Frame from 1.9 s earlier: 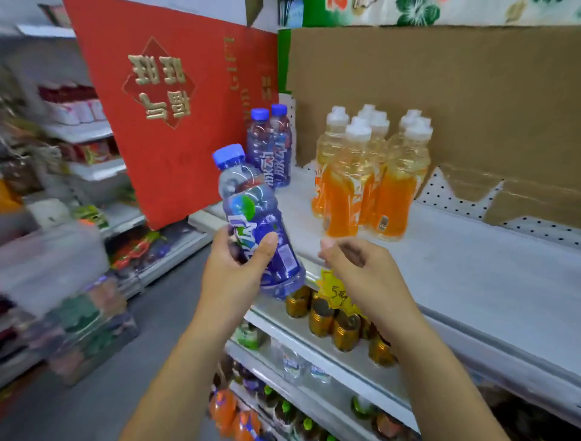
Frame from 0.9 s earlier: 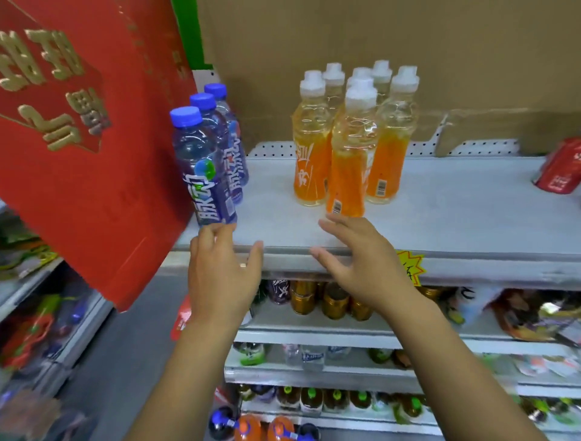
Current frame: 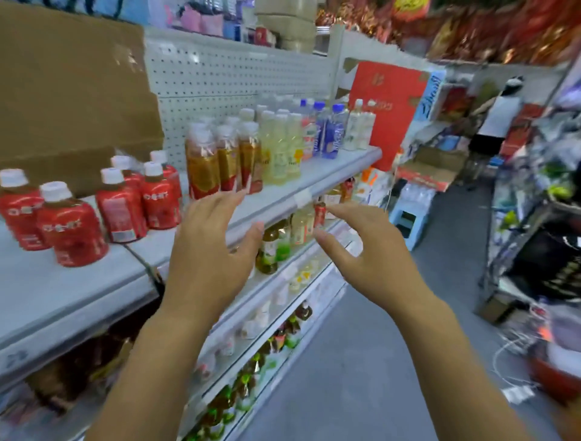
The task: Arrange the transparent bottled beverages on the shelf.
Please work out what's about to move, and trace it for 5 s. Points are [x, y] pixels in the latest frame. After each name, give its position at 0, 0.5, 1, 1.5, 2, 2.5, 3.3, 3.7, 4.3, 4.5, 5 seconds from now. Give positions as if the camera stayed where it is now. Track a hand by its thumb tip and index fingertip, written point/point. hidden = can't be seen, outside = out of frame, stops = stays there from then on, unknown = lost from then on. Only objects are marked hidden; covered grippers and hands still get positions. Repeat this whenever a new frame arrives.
blue drink bottle with peach label: [333, 133] [333, 133] [333, 133] [335, 132] [332, 125] [332, 124] [310, 194] [164, 367] hidden hidden hidden
blue drink bottle with peach label: [317, 129] [317, 129] [317, 129] [317, 129] [317, 129] [330, 130] [301, 186] [155, 272] hidden hidden hidden
left hand: [258, 224]/[243, 195] [322, 162]/[312, 147] [334, 147]/[329, 139] [336, 137]/[328, 138] [337, 132]/[327, 132] [336, 131]/[322, 131] [315, 203]/[277, 217] [164, 381]/[95, 422] unknown
right hand: [317, 233]/[322, 208] [355, 173]/[359, 162] [348, 145]/[351, 143] [332, 136]/[330, 133] [327, 122]/[321, 122] [330, 131]/[327, 125] [310, 184]/[290, 185] [164, 275]/[139, 283] unknown

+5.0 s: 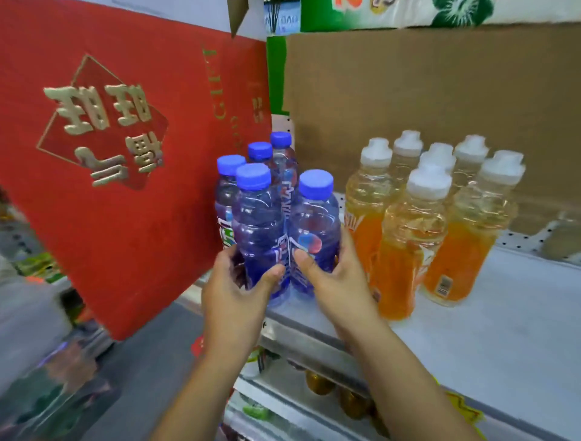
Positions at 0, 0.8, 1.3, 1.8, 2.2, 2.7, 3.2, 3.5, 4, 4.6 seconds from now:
blue drink bottle with peach label: [261, 232] [276, 223] [294, 213] [294, 207] stops
blue drink bottle with peach label: [314, 232] [314, 203] [328, 188] stops
left hand: [279, 270]/[254, 245] [284, 260]/[264, 256] [296, 248]/[281, 253] outside unknown
right hand: [297, 253]/[320, 214] [319, 218]/[325, 204] [351, 278]/[347, 260] outside unknown

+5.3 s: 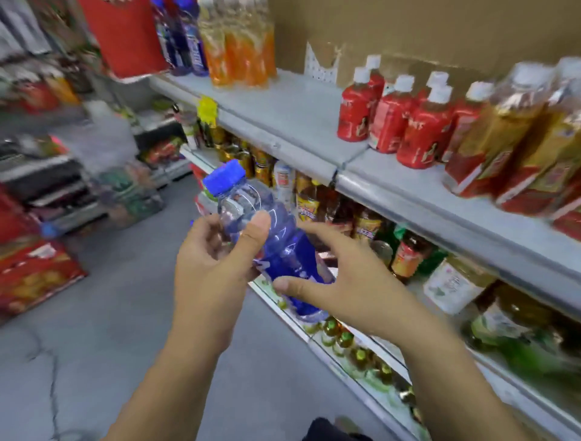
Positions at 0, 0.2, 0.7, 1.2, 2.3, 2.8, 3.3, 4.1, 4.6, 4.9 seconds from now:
blue drink bottle: [186, 29] [186, 29] [186, 29] [186, 29] [186, 29] [186, 29] [186, 29] [186, 29] [185, 15] [183, 11]
blue drink bottle: [200, 5] [200, 5] [200, 5] [200, 5] [200, 5] [200, 5] [207, 12] [222, 17] outside outside
blue drink bottle with peach label: [192, 38] [192, 38] [192, 38] [192, 38] [192, 38] [192, 38] [192, 38] [192, 38] [202, 22] [206, 27]
blue drink bottle with peach label: [208, 24] [208, 24] [208, 24] [208, 24] [208, 24] [208, 24] [215, 24] [235, 23] [207, 5] [207, 5]
blue drink bottle with peach label: [271, 244] [224, 202] [191, 87] [180, 48] [191, 46] stops
left hand: [263, 223]/[251, 225] [212, 171]/[210, 182] [159, 61]/[174, 70] [154, 33]/[153, 31] outside outside [211, 1]/[214, 2] outside [192, 7]/[195, 7] [196, 6]/[195, 5]
right hand: [274, 283]/[283, 228] [210, 224]/[225, 197] [186, 102]/[189, 88] [173, 57]/[186, 41] [165, 19]/[180, 4] outside [216, 4]/[219, 1] [233, 3]/outside outside [192, 5]/[196, 0]

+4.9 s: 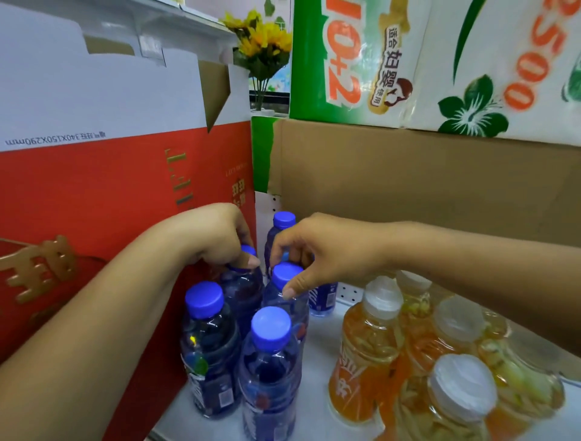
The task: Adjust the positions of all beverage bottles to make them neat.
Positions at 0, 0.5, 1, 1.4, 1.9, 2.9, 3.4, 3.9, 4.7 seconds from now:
blue drink bottle with lime label: [211, 353] [211, 353] [211, 353] [209, 355] [245, 327] [280, 353] stops
blue drink bottle: [241, 293] [271, 276] [260, 234] stops
blue drink bottle with peach label: [287, 305] [315, 295] [312, 295] hidden hidden hidden hidden hidden hidden
blue drink bottle with peach label: [270, 377] [270, 377] [270, 377] [270, 382] [296, 334] [309, 340] stops
orange sports drink bottle: [413, 296] [413, 296] [413, 296] [413, 296] [413, 296] [413, 296] [418, 293] [448, 286] [478, 270]
orange sports drink bottle: [489, 307] [489, 307] [489, 307] [489, 307] [489, 307] [489, 307] [486, 311] [502, 297] [531, 290]
orange sports drink bottle: [517, 382] [517, 382] [517, 382] [517, 382] [517, 382] [517, 382] [517, 382] [517, 382] [507, 400]
left hand: [260, 265]/[251, 259] [288, 235]/[279, 230] [260, 236]/[257, 230] [225, 318]/[234, 286] [263, 282]/[263, 257] [451, 267]/[438, 256] [450, 262]/[440, 261] [475, 251]/[463, 247] [479, 344]/[488, 324]
right hand: [283, 292]/[277, 268] [312, 258]/[311, 238] [290, 259]/[286, 233] [259, 351]/[249, 315] [285, 298]/[287, 273] [503, 276]/[491, 264] [489, 278]/[489, 271] [506, 260]/[508, 253] [520, 357]/[515, 329]

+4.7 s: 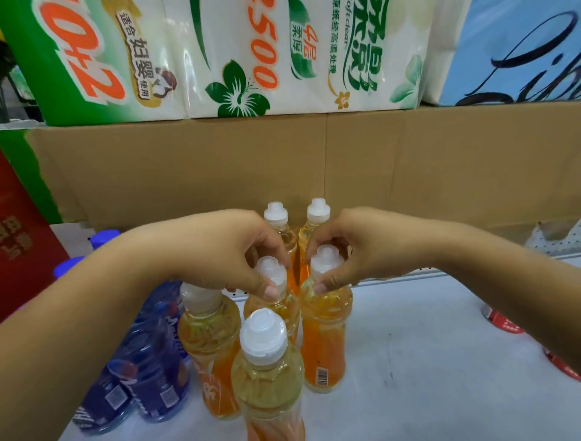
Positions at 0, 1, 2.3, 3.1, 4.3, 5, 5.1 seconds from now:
orange sports drink bottle: [272, 305] [280, 283] [281, 239] stops
orange sports drink bottle: [325, 323] [323, 283] [335, 281] stops
orange sports drink bottle: [211, 350] [211, 350] [284, 333] [288, 329] hidden [418, 355] [418, 355]
orange sports drink bottle: [268, 382] [268, 382] [335, 324] [337, 315] [352, 325] stops
small red juice bottle: hidden hidden hidden hidden outside [511, 328] [483, 318]
small red juice bottle: hidden hidden hidden hidden outside [531, 302] [511, 298]
left hand: [283, 293]/[291, 272] [280, 235]/[274, 219] [295, 275]/[283, 240] [309, 365]/[276, 319] outside [508, 318]/[472, 285] [483, 309]/[449, 278]
right hand: [312, 288]/[311, 267] [306, 248]/[305, 212] [322, 287]/[321, 249] [330, 347]/[340, 303] outside [533, 300]/[526, 258] [507, 301]/[505, 271]

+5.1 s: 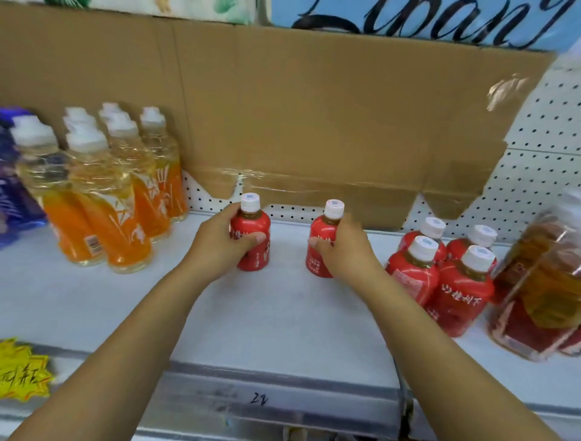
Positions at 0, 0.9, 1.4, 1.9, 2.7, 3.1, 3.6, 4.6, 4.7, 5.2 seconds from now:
small red juice bottle: [251, 236] [252, 201] [256, 187] stops
small red juice bottle: [326, 242] [284, 205] [288, 192] stops
small red juice bottle: [411, 275] [411, 275] [411, 275] [396, 285] [251, 223] [248, 217] stops
small red juice bottle: [461, 294] [461, 294] [461, 294] [448, 293] [287, 224] [284, 221] [288, 215] stops
small red juice bottle: [423, 238] [423, 238] [423, 238] [423, 238] [423, 238] [423, 238] [423, 238] [362, 256] [325, 256] [239, 239]
small red juice bottle: [472, 246] [472, 246] [472, 246] [472, 246] [472, 246] [472, 246] [472, 246] [401, 265] [363, 263] [288, 247]
left hand: [264, 233]/[252, 202] [256, 196]/[241, 175] [415, 273]/[395, 223] [404, 295]/[402, 252] [255, 227]/[244, 191] [254, 224]/[235, 195] [387, 249]/[372, 215] [367, 265]/[363, 222] [330, 264]/[327, 221] [242, 245]/[232, 205]
right hand: [309, 239]/[331, 217] [284, 206]/[307, 189] [455, 250]/[483, 223] [435, 283]/[465, 245] [279, 221]/[290, 192] [276, 217]/[295, 195] [439, 260]/[457, 239] [397, 258]/[407, 231] [359, 257]/[366, 229] [280, 242]/[294, 213]

